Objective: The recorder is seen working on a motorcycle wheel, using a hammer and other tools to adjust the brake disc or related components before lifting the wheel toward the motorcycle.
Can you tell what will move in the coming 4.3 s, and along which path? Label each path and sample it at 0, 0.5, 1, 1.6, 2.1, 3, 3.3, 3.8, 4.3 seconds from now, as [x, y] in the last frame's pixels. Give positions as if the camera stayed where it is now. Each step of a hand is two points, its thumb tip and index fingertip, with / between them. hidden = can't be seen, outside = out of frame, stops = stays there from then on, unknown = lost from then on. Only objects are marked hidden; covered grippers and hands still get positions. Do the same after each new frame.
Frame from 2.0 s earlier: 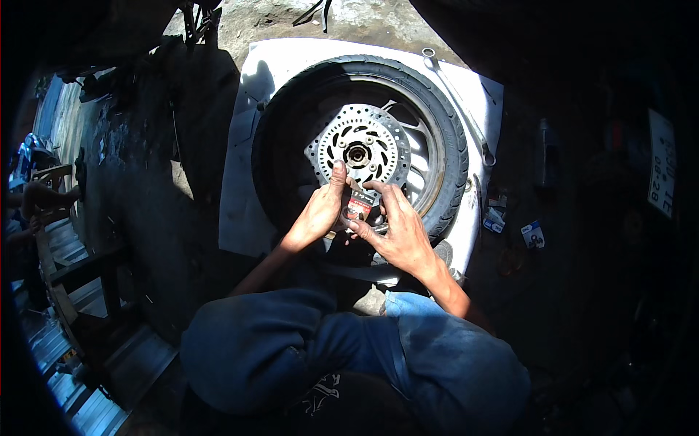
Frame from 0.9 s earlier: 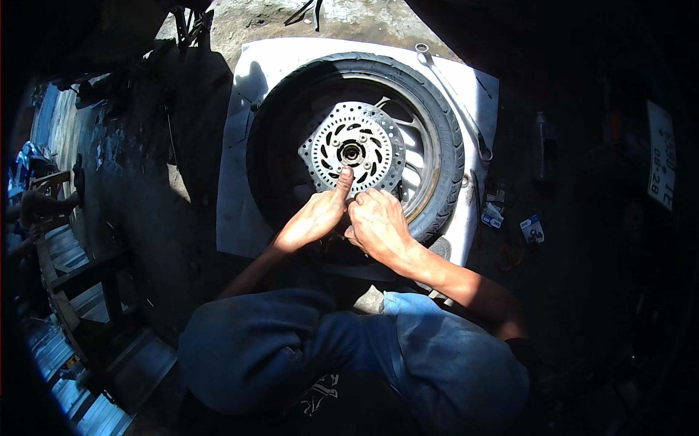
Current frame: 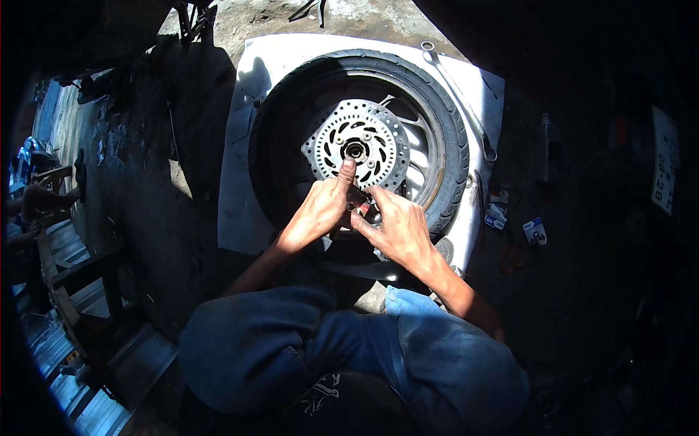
small red and black cardboard box: [362, 207] [357, 210] [353, 213] [351, 207] [383, 198] [386, 208] [372, 191] [376, 186] [440, 192]
left hand: [347, 159]/[345, 200] [368, 182]/[357, 205] [357, 172]/[349, 198] [343, 169]/[343, 178] [360, 179]/[388, 187] [367, 187]/[388, 208] [355, 182]/[380, 200] [356, 186]/[366, 189] [381, 202]/[382, 209]
right hand: [352, 214]/[369, 192] [358, 222]/[364, 208] [358, 208]/[364, 197] [358, 193]/[360, 185] [375, 203]/[388, 183] [376, 213]/[395, 187] [368, 200]/[381, 181] [369, 187]/[374, 176] [430, 188]/[430, 185]

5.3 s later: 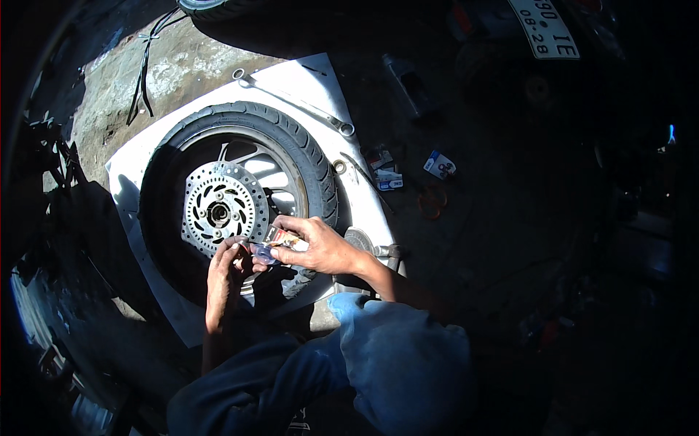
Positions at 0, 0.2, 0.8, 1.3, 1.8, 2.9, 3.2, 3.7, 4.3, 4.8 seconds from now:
small red and black cardboard box: [284, 237] [367, 184] [406, 163] stops
red-sealed wheel bearing: [245, 250] [202, 242] [213, 224] [219, 215] [219, 213] [223, 211] [222, 213] [215, 216] stops
ball-peen hammer: [390, 253] [390, 253] [390, 253] [389, 249] [396, 247] [264, 193] [219, 202] [206, 210] [202, 220] [269, 192]
left hand: [233, 243]/[244, 242] [198, 244]/[200, 240] [215, 225]/[203, 213] [221, 222]/[215, 210] [220, 214]/[209, 208] [236, 232]/[227, 212] [237, 232]/[228, 212] [226, 234]/[207, 213] [227, 239]/[203, 215] [228, 238]/[221, 217]
right hand: [273, 255]/[272, 234] [352, 188]/[353, 183] [376, 210]/[381, 189] [402, 249]/[399, 239] [404, 266]/[405, 257] [304, 233]/[305, 201] [259, 230]/[257, 198] [247, 226]/[239, 196] [245, 232]/[234, 205] [303, 220]/[301, 192]

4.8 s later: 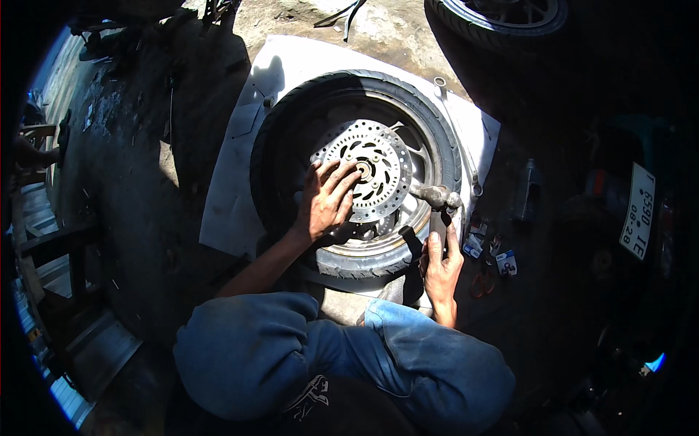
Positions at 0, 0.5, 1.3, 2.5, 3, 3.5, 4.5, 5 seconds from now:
ball-peen hammer: [436, 196] [387, 151] [399, 143] [439, 270] [442, 272] [434, 257] [439, 269] [441, 273]
left hand: [348, 192]/[359, 173] [346, 189]/[347, 161] [345, 190]/[348, 162] [340, 192]/[357, 171] [341, 195]/[357, 173] [333, 280]/[354, 249] [347, 291]/[402, 257] [287, 121]/[288, 105]
right hand: [431, 233]/[441, 212] [395, 198]/[403, 168] [409, 196]/[420, 166] [435, 286]/[443, 283] [433, 271]/[439, 264] [429, 256]/[430, 249] [449, 258]/[442, 247] [426, 291]/[433, 293]

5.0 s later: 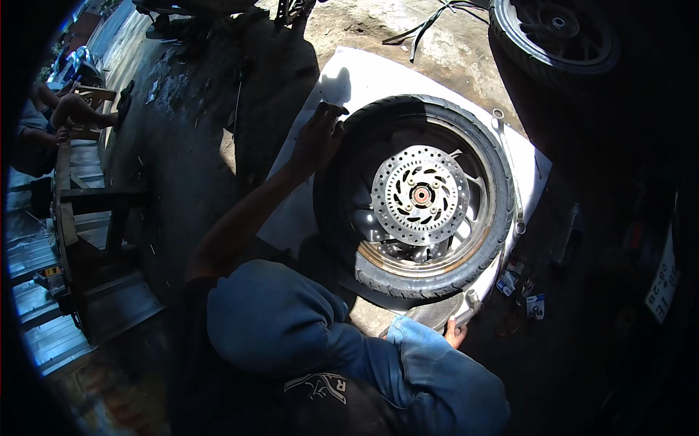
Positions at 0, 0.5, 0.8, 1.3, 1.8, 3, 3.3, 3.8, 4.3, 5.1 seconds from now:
ball-peen hammer: [471, 302] [470, 295] [472, 297] [479, 292] [503, 230] [435, 192] [439, 191] [473, 201] [445, 189] [462, 185]
short metal socket: [323, 109] [321, 106] [371, 144] [419, 193] stops
left hand: [343, 131]/[346, 116] [332, 112]/[329, 103] [370, 153]/[375, 137] [414, 203]/[423, 183] [413, 200]/[416, 182] [398, 188]/[408, 153] [410, 202]/[423, 183] [418, 201]/[422, 184] [416, 205]/[422, 171] [417, 201]/[421, 180]
right hand: [453, 317]/[459, 320] [451, 314]/[457, 311] [454, 314]/[459, 311] [463, 311]/[471, 306] [477, 270]/[503, 251] [438, 230]/[452, 215] [439, 223]/[455, 214] [474, 234]/[458, 248] [445, 224]/[457, 219] [460, 219]/[459, 216]

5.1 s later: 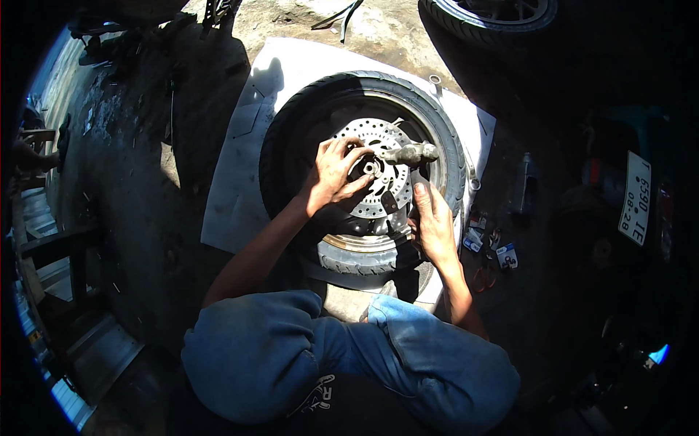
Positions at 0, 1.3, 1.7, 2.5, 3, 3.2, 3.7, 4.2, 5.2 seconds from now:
ball-peen hammer: [411, 154] [380, 158] [414, 165] [487, 213] [455, 246] stops
motorcycle wheel with brake disc: [366, 169] [366, 169] [366, 169] [366, 169] [365, 170] [355, 158] [368, 148] [367, 172] [364, 170]
short metal socket: [369, 168] [366, 168] hidden hidden hidden hidden hidden [422, 222] [364, 172]
left hand: [368, 177]/[368, 156] [356, 177]/[363, 142] [359, 187]/[367, 162] [383, 258]/[393, 238] [366, 281]/[395, 230] [343, 291]/[379, 226] [328, 290]/[385, 229] [375, 260]/[392, 234] [363, 181]/[365, 164]
right hand: [415, 185]/[413, 184] [387, 193]/[400, 179] [416, 193]/[408, 200] [483, 238]/[459, 241] [452, 259]/[437, 262] [445, 255]/[459, 251] [406, 207]/[416, 198] [416, 226]/[423, 214] [447, 266]/[454, 260]

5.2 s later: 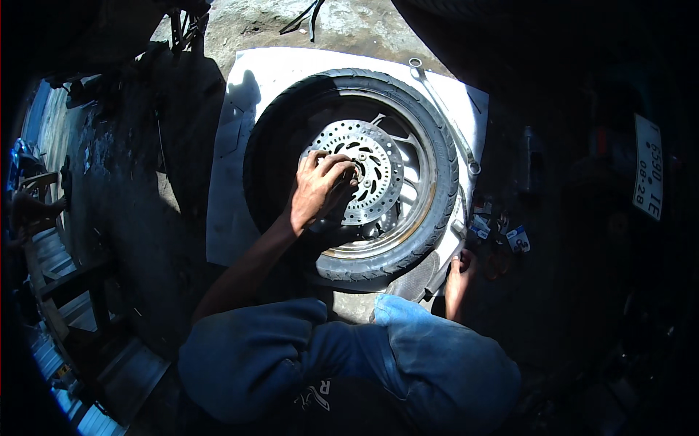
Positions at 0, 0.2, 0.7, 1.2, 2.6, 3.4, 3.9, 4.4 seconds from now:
ball-peen hammer: [461, 231] [457, 230] [481, 208] [365, 174] [415, 170] [407, 172] [369, 164] [408, 166]
left hand: [352, 183]/[351, 165] [355, 181]/[351, 162] [349, 185]/[348, 164] [356, 181]/[352, 162] [343, 197]/[316, 171] [333, 183]/[329, 171] [355, 179]/[352, 162] [339, 181]/[339, 147]
right hand: [456, 257]/[463, 249] [447, 265]/[453, 261] [471, 243]/[463, 237] [379, 211]/[392, 198] [413, 211]/[413, 204] [408, 213]/[421, 200] [380, 200]/[395, 189] [394, 215]/[416, 177]

